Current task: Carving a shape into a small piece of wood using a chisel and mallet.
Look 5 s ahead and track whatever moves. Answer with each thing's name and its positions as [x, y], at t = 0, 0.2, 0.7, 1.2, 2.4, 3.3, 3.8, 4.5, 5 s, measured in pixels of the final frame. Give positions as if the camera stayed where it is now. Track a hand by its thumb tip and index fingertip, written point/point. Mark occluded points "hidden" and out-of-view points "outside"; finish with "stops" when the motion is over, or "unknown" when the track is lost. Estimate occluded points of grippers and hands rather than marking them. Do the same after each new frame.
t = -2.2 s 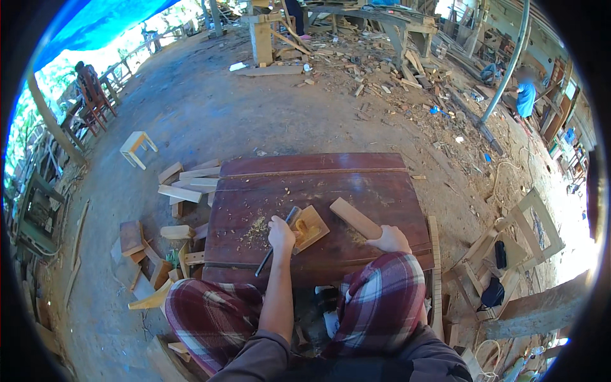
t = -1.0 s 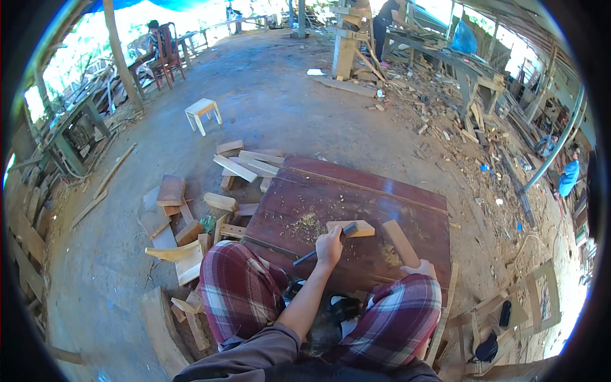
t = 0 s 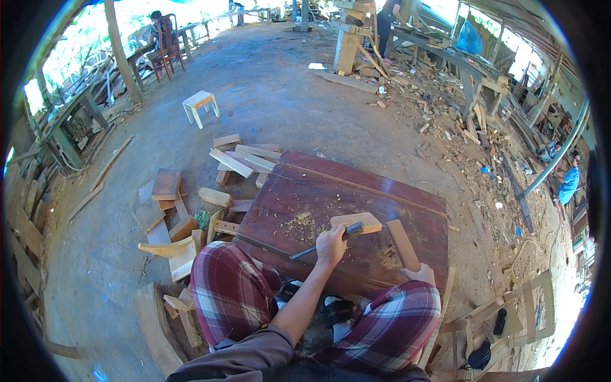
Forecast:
dark-handled metal chisel: [327, 242] [334, 244] [332, 243] [334, 246] [332, 238] [334, 246] [334, 248] [390, 225] [389, 229]
long wooden mallet stick: [405, 248] [405, 252] [408, 248] [409, 250] [406, 249] [407, 255] [403, 255] [401, 256] [403, 264]
small carved wood block: [356, 223] [362, 232] [356, 227] [363, 233] [364, 232] [361, 239] [358, 233] [350, 231] [350, 231]
left hand: [346, 237]/[346, 233] [350, 241]/[351, 236] [349, 237]/[350, 235] [347, 238]/[348, 234] [355, 237]/[346, 228] [354, 244]/[347, 228] [348, 256]/[356, 231] [396, 224]/[403, 216] [402, 226]/[409, 212]

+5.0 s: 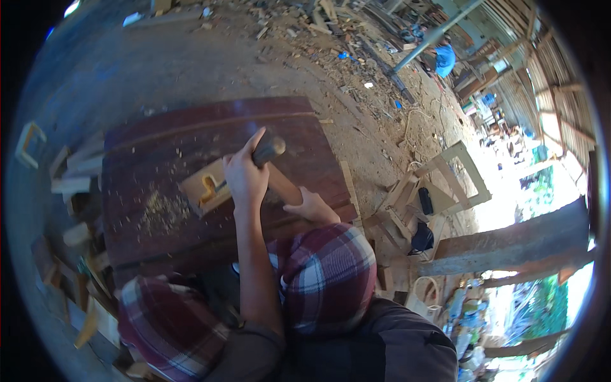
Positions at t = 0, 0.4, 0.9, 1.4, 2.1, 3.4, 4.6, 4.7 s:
dark-handled metal chisel: [248, 166] [244, 177] [254, 172] [253, 163] [241, 159] [241, 153] [250, 150] [253, 151]
long wooden mallet stick: [284, 187] [288, 188] [301, 195] [309, 161] [310, 154] [314, 156] [312, 142] [317, 142]
left hand: [262, 155]/[263, 135] [263, 166]/[264, 150] [276, 164]/[272, 158] [272, 152]/[265, 152] [261, 146]/[251, 146] [261, 137]/[250, 136] [273, 136]/[265, 136] [274, 137]/[267, 137]
right hand: [286, 210]/[298, 191] [285, 206]/[296, 192] [289, 206]/[296, 196] [303, 180]/[311, 179] [308, 178]/[316, 174] [311, 178]/[319, 172] [313, 162]/[317, 160] [313, 162]/[318, 161]

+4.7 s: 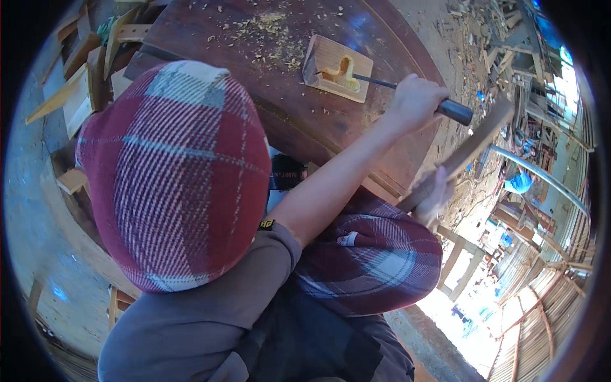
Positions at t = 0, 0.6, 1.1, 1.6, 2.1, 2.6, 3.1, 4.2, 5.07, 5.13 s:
long wooden mallet stick: [460, 158] [454, 153] [475, 172] [474, 172] [473, 173] [475, 174] [474, 174] [442, 159] [451, 167] [452, 167]
left hand: [442, 112]/[439, 105] [438, 115]/[439, 108] [437, 108]/[438, 101] [448, 101]/[448, 93] [445, 99]/[443, 92] [444, 108]/[442, 103] [436, 125]/[434, 119] [428, 124]/[426, 120] [427, 113]/[428, 108] [432, 114]/[433, 109]
right hand: [445, 166]/[440, 164] [436, 165]/[433, 170] [453, 172]/[449, 173] [454, 177]/[450, 174] [453, 176]/[448, 174] [452, 179]/[451, 176] [451, 182]/[450, 178] [430, 167]/[422, 168] [439, 170]/[430, 173] [440, 171]/[431, 175]

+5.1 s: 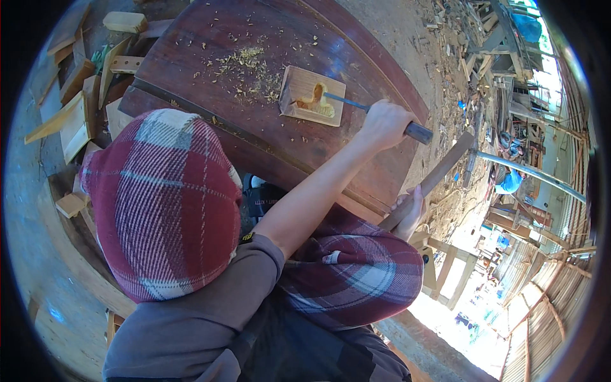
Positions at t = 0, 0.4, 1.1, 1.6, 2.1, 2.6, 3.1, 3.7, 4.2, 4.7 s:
long wooden mallet stick: [430, 180] [427, 179] [428, 179] [426, 178] [423, 178] [430, 185] [409, 171] [427, 179] [437, 190] [435, 188]
left hand: [405, 132]/[406, 127] [405, 133]/[405, 128] [407, 136]/[407, 131] [406, 135]/[407, 131] [408, 130]/[407, 127] [404, 134]/[403, 131] [392, 131]/[392, 128] [408, 129]/[408, 125] stops
right hand: [418, 186]/[410, 190] [417, 185]/[407, 191] [419, 186]/[409, 192] [416, 185]/[406, 190] [418, 187]/[408, 188] [418, 185]/[409, 185] [402, 179]/[394, 184] [419, 189]/[408, 191] [430, 196]/[419, 197] [414, 182]/[408, 185]

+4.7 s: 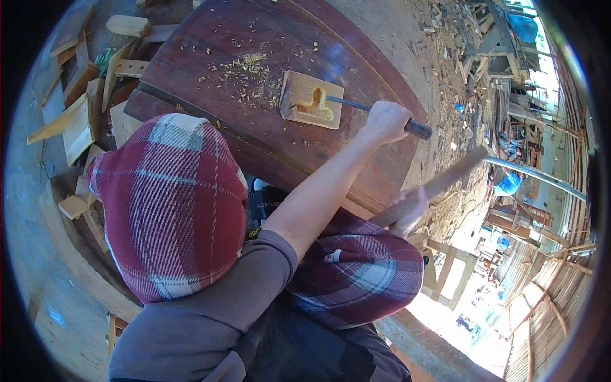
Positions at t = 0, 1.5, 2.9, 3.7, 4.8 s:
dark-handled metal chisel: [379, 114] [366, 109] [370, 110] [253, 61] [343, 121]
long wooden mallet stick: [432, 188] [417, 181] [420, 180] [381, 162] [403, 179]
left hand: [402, 129]/[400, 126] [389, 123]/[388, 120] [393, 124]/[393, 123] [301, 68]/[277, 53] [361, 138]/[360, 132]
right hand: [410, 183]/[404, 186] [406, 182]/[399, 186] [411, 185]/[405, 187] [371, 176]/[374, 177] [385, 197]/[393, 191]

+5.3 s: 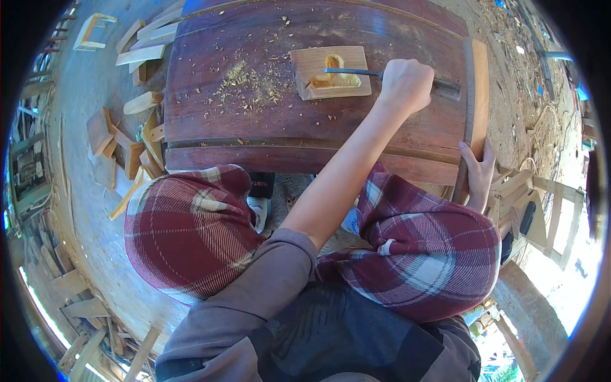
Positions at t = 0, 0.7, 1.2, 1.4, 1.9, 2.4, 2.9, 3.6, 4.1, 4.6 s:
dark-handled metal chisel: [393, 76] [260, 8] [286, 16] [273, 26] [226, 27] [251, 31] [290, 29] [403, 76] [395, 77] [395, 75]
long wooden mallet stick: [475, 117] [409, 140] [406, 125] [401, 106] [405, 139] [404, 126] [405, 116] [465, 112] [464, 115] [480, 117]
small carved wood block: [330, 73] [330, 73] [331, 82] [329, 74] [318, 71] stops
left hand: [420, 91]/[420, 84] outside [310, 5]/[293, 9] [295, 10]/[281, 18] [239, 2]/[229, 10] [262, 9]/[247, 15] [311, 5]/[299, 7] [434, 87]/[426, 85] [429, 90]/[425, 84] [429, 85]/[425, 78]
right hand: [461, 143]/[469, 136] [425, 193]/[430, 161] [416, 173]/[426, 145] [399, 133]/[410, 109] [421, 185]/[429, 153] [416, 169]/[424, 142] [412, 154]/[419, 128] [448, 142]/[458, 134] [450, 146]/[459, 136] [464, 150]/[473, 136]

